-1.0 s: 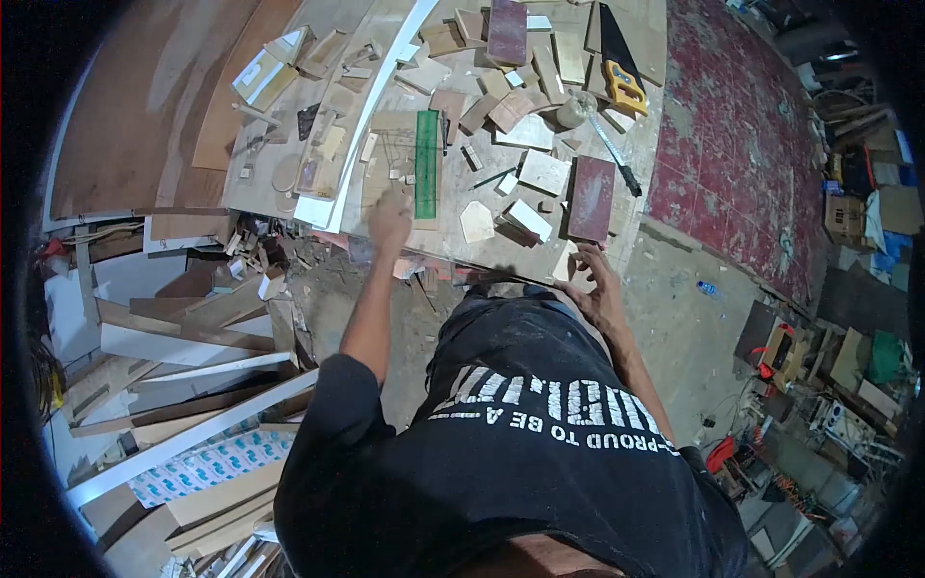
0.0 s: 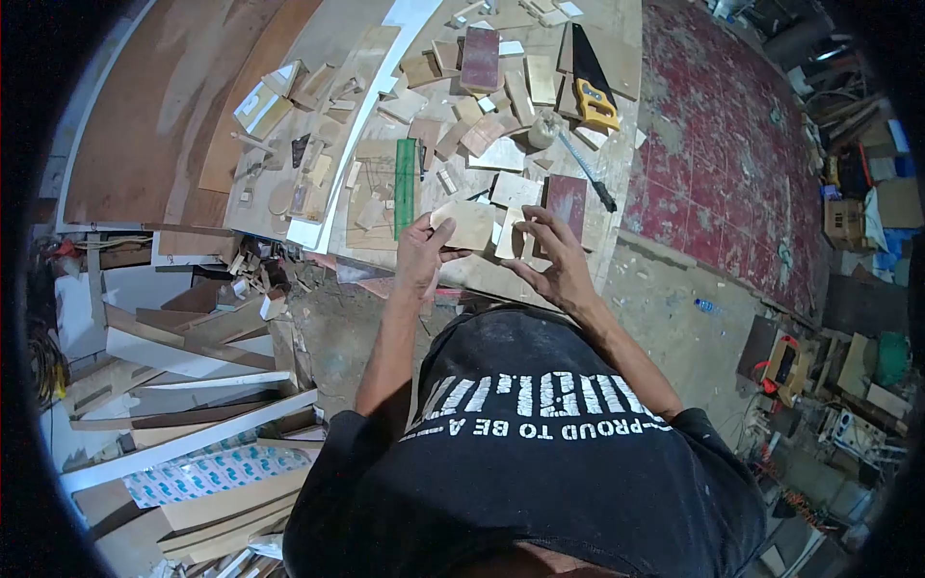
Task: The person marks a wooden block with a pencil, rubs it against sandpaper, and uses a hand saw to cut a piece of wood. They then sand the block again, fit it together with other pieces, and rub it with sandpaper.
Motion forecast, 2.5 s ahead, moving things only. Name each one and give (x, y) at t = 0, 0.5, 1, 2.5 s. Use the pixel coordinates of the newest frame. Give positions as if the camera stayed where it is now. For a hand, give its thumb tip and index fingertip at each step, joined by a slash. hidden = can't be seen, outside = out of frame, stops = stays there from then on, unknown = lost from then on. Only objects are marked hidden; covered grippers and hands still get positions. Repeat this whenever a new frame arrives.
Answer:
pentagonal light wooden piece: (464, 225) (493, 220) (506, 224) (548, 228)
small house-shaped wooden assembly: (519, 236) (531, 229) (537, 235) (569, 241)
left hand: (453, 220)/(458, 212) (502, 221)/(507, 212) (527, 236)/(519, 206) (526, 232)/(551, 210)
right hand: (510, 265)/(522, 226) (534, 258)/(539, 220) (540, 266)/(555, 216) (559, 282)/(555, 228)

